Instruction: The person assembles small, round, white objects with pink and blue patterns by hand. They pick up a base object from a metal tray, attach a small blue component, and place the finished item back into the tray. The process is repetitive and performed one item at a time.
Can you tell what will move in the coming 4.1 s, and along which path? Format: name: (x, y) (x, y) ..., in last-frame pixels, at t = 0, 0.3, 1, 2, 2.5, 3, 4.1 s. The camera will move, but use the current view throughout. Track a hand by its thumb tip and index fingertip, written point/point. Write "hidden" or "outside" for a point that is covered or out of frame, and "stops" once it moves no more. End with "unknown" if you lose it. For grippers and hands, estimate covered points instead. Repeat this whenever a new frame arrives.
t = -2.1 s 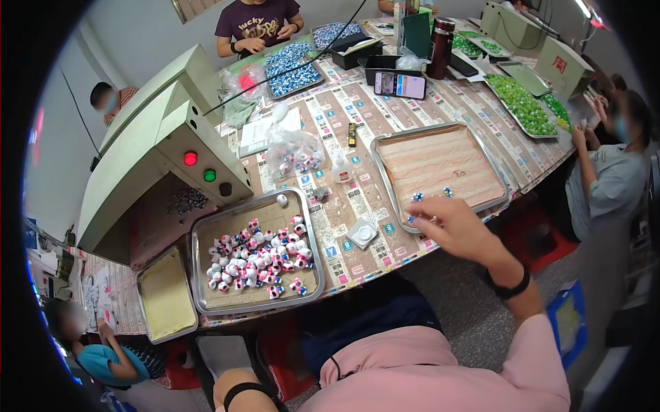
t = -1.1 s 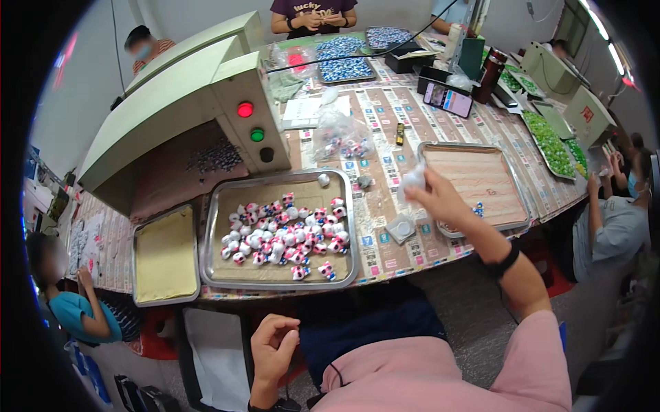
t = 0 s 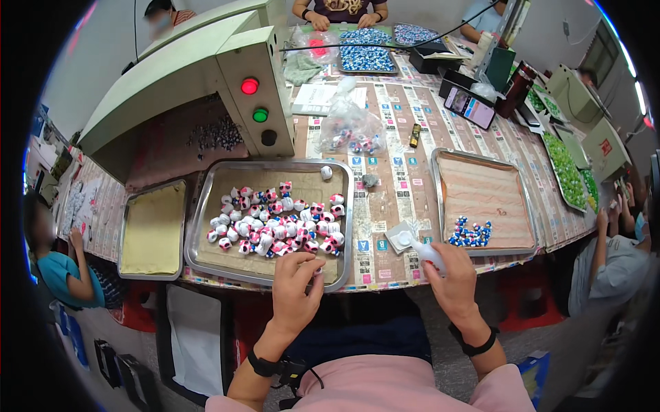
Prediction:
small white glue bottle: (430, 256) (430, 248) (428, 247) (412, 158) (406, 154) stops
left hand: (318, 277)/(321, 263) (318, 278)/(321, 266) (318, 277)/(320, 267) (319, 277)/(321, 267) (322, 230)/(324, 206) (323, 220)/(322, 205) (308, 227)/(317, 215)
right hand: (429, 264)/(436, 246) (434, 257)/(436, 239) (436, 259)/(434, 239) (405, 171)/(406, 156) (412, 165)/(417, 147) (490, 242)/(492, 227) (433, 266)/(430, 250)

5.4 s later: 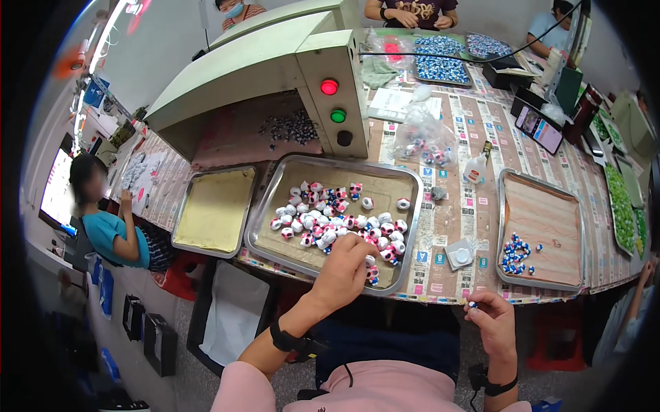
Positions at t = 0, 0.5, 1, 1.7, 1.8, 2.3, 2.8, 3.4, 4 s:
small blue and white toy component: (472, 305) (466, 304) (472, 303) (469, 303) (468, 303) (463, 302) (465, 305) (465, 309) (459, 305)
handful of white and pink toy heads: hidden hidden hidden (317, 222) (306, 220) (281, 227) (305, 238) (298, 243) (308, 250)
left hand: (361, 260)/(375, 253) (334, 256)/(338, 243) (329, 245)/(333, 231) (314, 232)/(314, 217) (307, 229)/(305, 214) (295, 231)/(291, 211) (309, 244)/(310, 221) (302, 246)/(306, 225) (316, 249)/(312, 231)
right hand: (469, 312)/(472, 298) (464, 311)/(465, 298) (469, 310)/(471, 298) (466, 310)/(469, 297) (466, 310)/(468, 296) (460, 310)/(463, 297) (462, 312)/(464, 300) (463, 315)/(465, 303) (457, 313)/(458, 300)

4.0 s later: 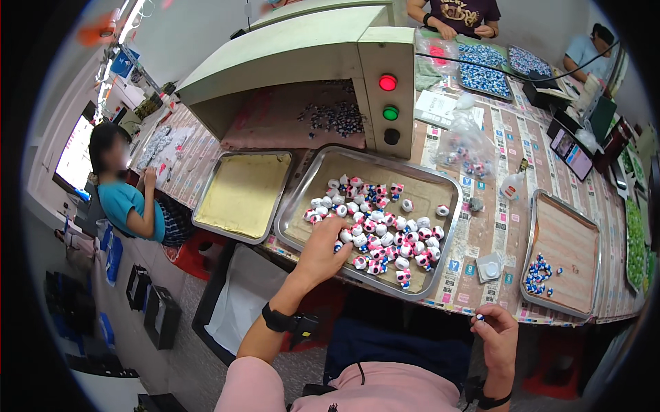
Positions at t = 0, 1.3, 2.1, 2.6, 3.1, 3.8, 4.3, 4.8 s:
handful of white and pink toy heads: (338, 245) hidden (311, 204) (326, 201) (322, 204) (297, 188) (323, 203) (358, 223)
left hand: (347, 245)/(345, 227) (324, 230)/(314, 214) (326, 205)/(319, 195) (340, 207)/(329, 194) (335, 205)/(326, 195) (290, 182)/(295, 182) (327, 203)/(323, 202) (338, 206)/(356, 214)

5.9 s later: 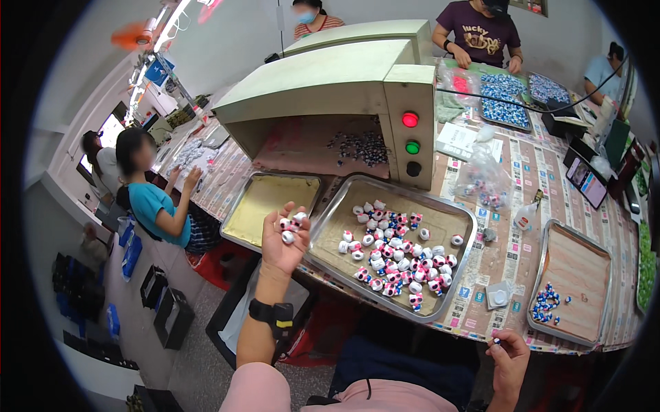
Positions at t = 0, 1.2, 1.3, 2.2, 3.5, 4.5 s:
small blue and white toy component: (496, 341) (492, 346) (492, 346) (483, 346) (480, 351) (481, 353)
handful of white and pink toy heads: (291, 227) (278, 231) (278, 231) (278, 231) (278, 231) hidden
handful of white and pink toy heads: hidden hidden hidden hidden (322, 213) (279, 228)
left hand: (277, 211)/(291, 203) (299, 234)/(302, 216) (315, 239)/(320, 219) (362, 266)/(372, 231) (321, 219)/(321, 209) (358, 223)/(363, 207)
right hand: (493, 346)/(499, 336) (489, 352)/(495, 341) (489, 351)/(494, 341) (480, 353)/(485, 342) (476, 356)/(480, 345) (477, 358)/(482, 347)

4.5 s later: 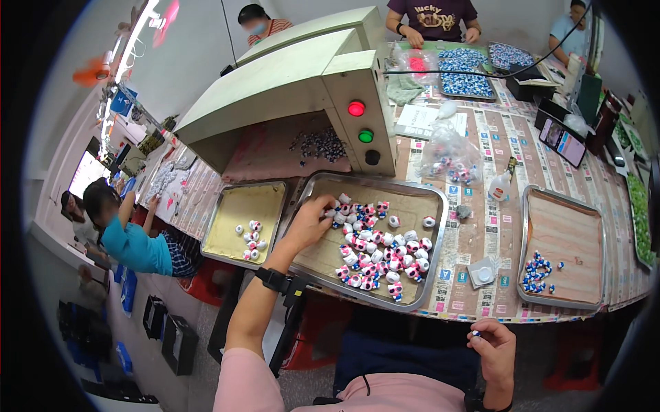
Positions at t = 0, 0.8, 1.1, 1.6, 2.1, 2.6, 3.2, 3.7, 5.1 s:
small blue and white toy component: (475, 334) (469, 331) (472, 331) (467, 335) (464, 336) (458, 339) (453, 338) stops
handful of white and pink toy heads: (330, 212) (255, 226) (257, 229) (258, 226) hidden hidden hidden hidden hidden
handful of white and pink toy heads: hidden hidden hidden hidden (330, 208) (349, 207) (251, 231) (250, 233) hidden
left hand: (330, 220)/(333, 203) (256, 228)/(257, 218) (255, 232)/(259, 224) (331, 206)/(339, 194) (332, 207)/(334, 200) (352, 212)/(355, 201) (251, 233)/(250, 224) (343, 231)/(352, 220) (366, 251)/(382, 241)
right hand: (472, 339)/(475, 327) (467, 338)/(470, 326) (469, 339)/(473, 327) (465, 341)/(469, 329) (462, 343)/(465, 331) (455, 345)/(458, 333) (450, 345)/(452, 333) stops

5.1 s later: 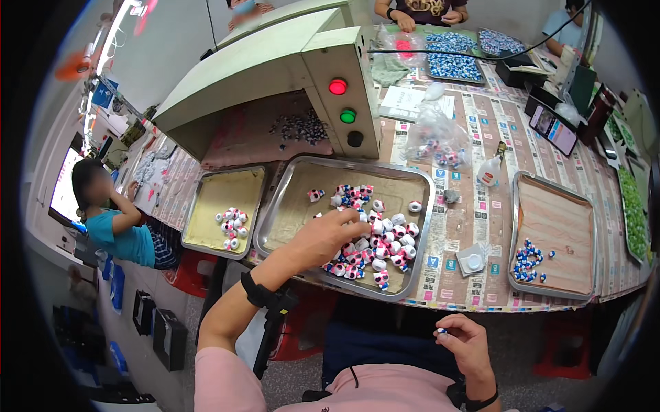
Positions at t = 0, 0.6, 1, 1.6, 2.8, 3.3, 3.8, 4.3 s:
handful of white and pink toy heads: hidden (365, 245) (353, 237) (217, 226) (229, 218) hidden hidden hidden
handful of white and pink toy heads: hidden hidden hidden hidden (398, 214) (375, 200) (376, 207) (377, 213)
left hand: (347, 239)/(364, 228) (361, 258)/(380, 234) (360, 248)/(368, 235) (222, 226)/(216, 219) (382, 217)/(417, 207) (379, 199)/(393, 188) (371, 214)/(407, 204) (367, 221)/(387, 217)

